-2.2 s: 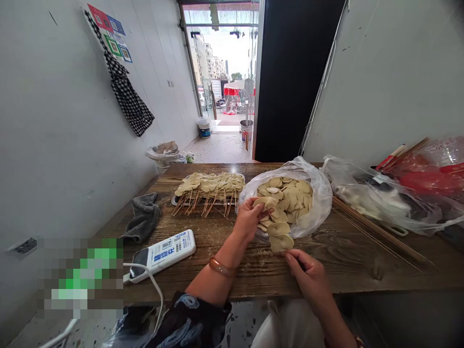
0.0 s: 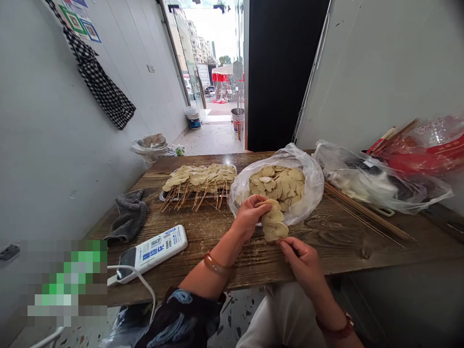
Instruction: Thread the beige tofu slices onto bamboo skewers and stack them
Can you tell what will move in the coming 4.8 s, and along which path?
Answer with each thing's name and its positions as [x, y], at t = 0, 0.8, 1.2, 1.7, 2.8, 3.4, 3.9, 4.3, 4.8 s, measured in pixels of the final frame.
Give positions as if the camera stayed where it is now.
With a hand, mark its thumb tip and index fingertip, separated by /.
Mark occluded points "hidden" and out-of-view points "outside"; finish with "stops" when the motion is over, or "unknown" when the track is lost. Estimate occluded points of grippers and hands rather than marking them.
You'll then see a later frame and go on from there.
bamboo skewer with tofu slices: [275, 224] [304, 213] [302, 213] [299, 215] [278, 227] stops
beige tofu slice: [271, 207] [300, 198] [298, 199] [294, 200] [270, 213] stops
beige tofu slice: hidden hidden hidden hidden [256, 193] [261, 196] [262, 197] [266, 201] [267, 199]
left hand: [274, 205]/[268, 204] [259, 200]/[262, 199] [248, 210]/[257, 209] [253, 198]/[256, 199] [258, 196]/[255, 194] [262, 201]/[260, 198] [259, 197]/[257, 195] [263, 199]/[261, 198] [265, 199]/[260, 198]
right hand: [281, 242]/[275, 247] [311, 235]/[305, 233] [310, 235]/[302, 233] [306, 237]/[299, 237] [290, 246]/[284, 250] stops

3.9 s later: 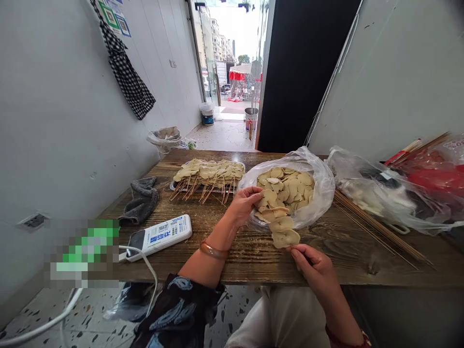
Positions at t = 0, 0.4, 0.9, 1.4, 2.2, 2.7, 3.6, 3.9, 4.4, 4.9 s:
bamboo skewer with tofu slices: [283, 229] [283, 229] [283, 227] [283, 226] [286, 210] [275, 207] [283, 209] [279, 212] stops
beige tofu slice: [268, 196] [272, 201] [273, 199] [274, 202] [285, 195] [273, 191] [277, 191] [277, 193] [272, 193] [274, 197]
left hand: [266, 195]/[264, 193] [270, 198]/[267, 197] [271, 198]/[266, 197] [272, 204]/[267, 202] [272, 199]/[281, 201] [275, 200]/[279, 200] [286, 210]/[288, 215] [272, 195]/[275, 199] [273, 198]/[273, 199] [278, 202]/[280, 200]
right hand: [292, 250]/[286, 253] [292, 250]/[287, 252] [292, 248]/[286, 250] [292, 247]/[286, 249] [292, 232]/[285, 235] [281, 231]/[275, 230] [287, 231]/[282, 236] stops

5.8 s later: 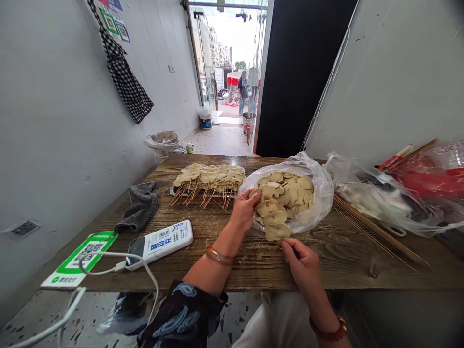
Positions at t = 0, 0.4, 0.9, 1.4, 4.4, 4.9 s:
bamboo skewer with tofu slices: [274, 219] [275, 219] [277, 217] [278, 216] [211, 179] [225, 172]
left hand: [264, 193]/[261, 192] [267, 196]/[265, 195] [270, 199]/[269, 195] [264, 192]/[272, 195] unknown
right hand: [283, 242]/[278, 245] [284, 242]/[279, 245] [285, 241]/[279, 244] [287, 241]/[281, 242] [212, 188]/[217, 196] [252, 195]/[252, 202]

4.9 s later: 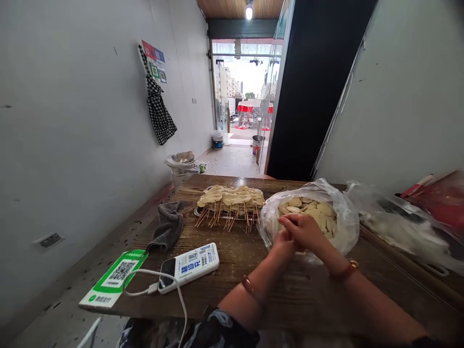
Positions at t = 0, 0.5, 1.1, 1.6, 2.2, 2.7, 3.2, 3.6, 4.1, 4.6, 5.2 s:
thin bamboo skewer: hidden [410, 256] [410, 256] [397, 254] [355, 257] [360, 268] [361, 271] [359, 274] [358, 274] [346, 267] [321, 261]
beige tofu slice: hidden hidden hidden hidden hidden hidden hidden hidden [304, 222] [309, 232] [304, 234]
left hand: [305, 231]/[305, 231] [300, 221]/[297, 221] [296, 219]/[292, 220] [293, 218]/[290, 218] [294, 219]/[291, 219] [302, 237]/[306, 235] [312, 236]/[308, 238] [314, 238]/[311, 238] [306, 219]/[306, 220] [308, 229]/[298, 224] [304, 228]/[294, 228]
right hand: [280, 219]/[280, 226] [409, 250]/[398, 251] [386, 253]/[383, 253] [395, 256]/[393, 260] [354, 258]/[345, 256] [349, 269]/[339, 266] [346, 270]/[336, 272] [345, 271]/[334, 270] [346, 272]/[335, 271] [343, 274]/[331, 265] [321, 270]/[310, 263]

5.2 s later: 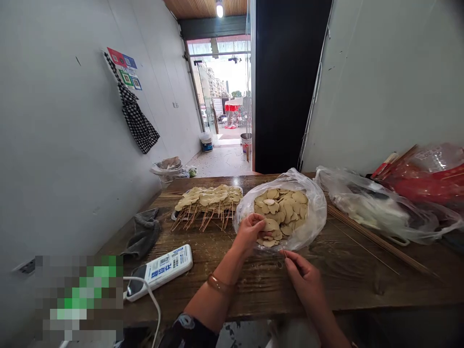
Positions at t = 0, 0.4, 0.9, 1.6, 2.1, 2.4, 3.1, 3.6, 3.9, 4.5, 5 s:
thin bamboo skewer: [279, 249] [282, 246] [279, 248] [279, 245] [282, 247] [282, 247] [282, 246] [282, 245] [285, 247] [289, 250] [286, 247]
beige tofu slice: [270, 226] [274, 224] [273, 225] [275, 225] [281, 227] [275, 229] [282, 230] [281, 230] [284, 230] [289, 239] [286, 232]
left hand: [269, 221]/[263, 221] [272, 223]/[267, 219] [272, 222]/[266, 221] [275, 225]/[270, 223] [278, 227]/[272, 226] [276, 226]/[270, 224] [280, 228]/[274, 228] [280, 227]/[274, 227] [282, 230]/[277, 231] [289, 236]/[285, 243] [287, 233]/[280, 242]

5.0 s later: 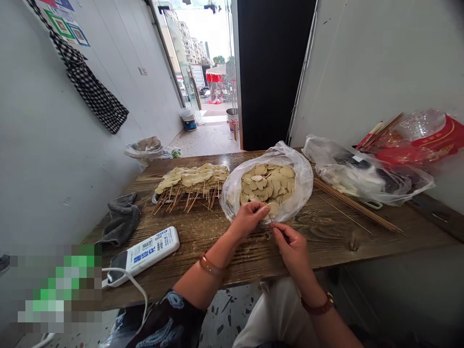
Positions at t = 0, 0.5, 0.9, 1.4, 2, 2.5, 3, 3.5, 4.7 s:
thin bamboo skewer: [271, 221] [283, 217] [286, 215] [276, 221] [264, 227] stops
beige tofu slice: [271, 208] [283, 211] [285, 210] [275, 216] [263, 223] stops
left hand: [272, 208]/[266, 218] [250, 193]/[253, 195] [244, 209]/[252, 206] [250, 199]/[251, 200] [247, 193]/[247, 193] [249, 196]/[248, 194] [254, 200]/[253, 198] [251, 197]/[250, 196] [255, 198]/[253, 198]
right hand: [275, 229]/[269, 226] [287, 225]/[281, 220] [289, 224]/[283, 219] unknown

